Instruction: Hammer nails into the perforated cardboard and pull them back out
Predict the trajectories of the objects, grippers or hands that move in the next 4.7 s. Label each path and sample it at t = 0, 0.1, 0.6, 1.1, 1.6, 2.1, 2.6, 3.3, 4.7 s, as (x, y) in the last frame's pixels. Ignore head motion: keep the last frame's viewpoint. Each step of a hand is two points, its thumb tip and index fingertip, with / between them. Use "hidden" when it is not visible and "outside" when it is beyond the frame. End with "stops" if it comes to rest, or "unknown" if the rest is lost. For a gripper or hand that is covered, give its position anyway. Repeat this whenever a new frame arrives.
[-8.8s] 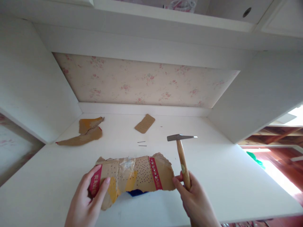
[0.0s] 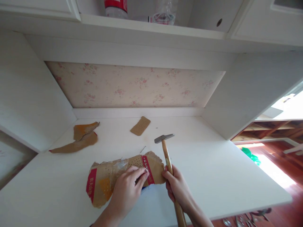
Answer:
hammer with wooden handle: (168, 161) (168, 162) (168, 162) (171, 160) (174, 161) (174, 162) (173, 162) (173, 162) (168, 150)
perforated cardboard with red stripes: (125, 173) (125, 174) (125, 173) (127, 174) stops
thin metal nail: (146, 171) (146, 171) (147, 172) (141, 165) (131, 161) (139, 159) hidden hidden hidden
left hand: (146, 173)/(148, 175) (145, 173)/(148, 174) (146, 174)/(148, 175) (142, 167)/(144, 169) (132, 165)/(132, 165) (140, 164)/(141, 159) (140, 158)/(141, 158) stops
right hand: (163, 172)/(166, 173) (163, 171)/(167, 173) (163, 171)/(167, 174) (166, 170)/(168, 172) (167, 171)/(171, 174) (168, 171)/(170, 175) (168, 172)/(170, 176) (168, 172)/(170, 175) (163, 159)/(168, 165)

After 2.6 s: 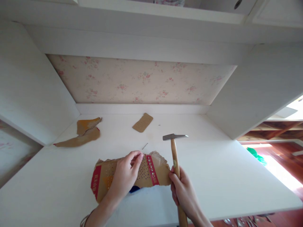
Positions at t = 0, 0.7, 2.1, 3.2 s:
hammer with wooden handle: (176, 161) (175, 160) (171, 148) (174, 150)
right hand: (170, 170)/(172, 174) (170, 171)/(172, 174) (165, 157)/(170, 163) (169, 154)/(174, 165)

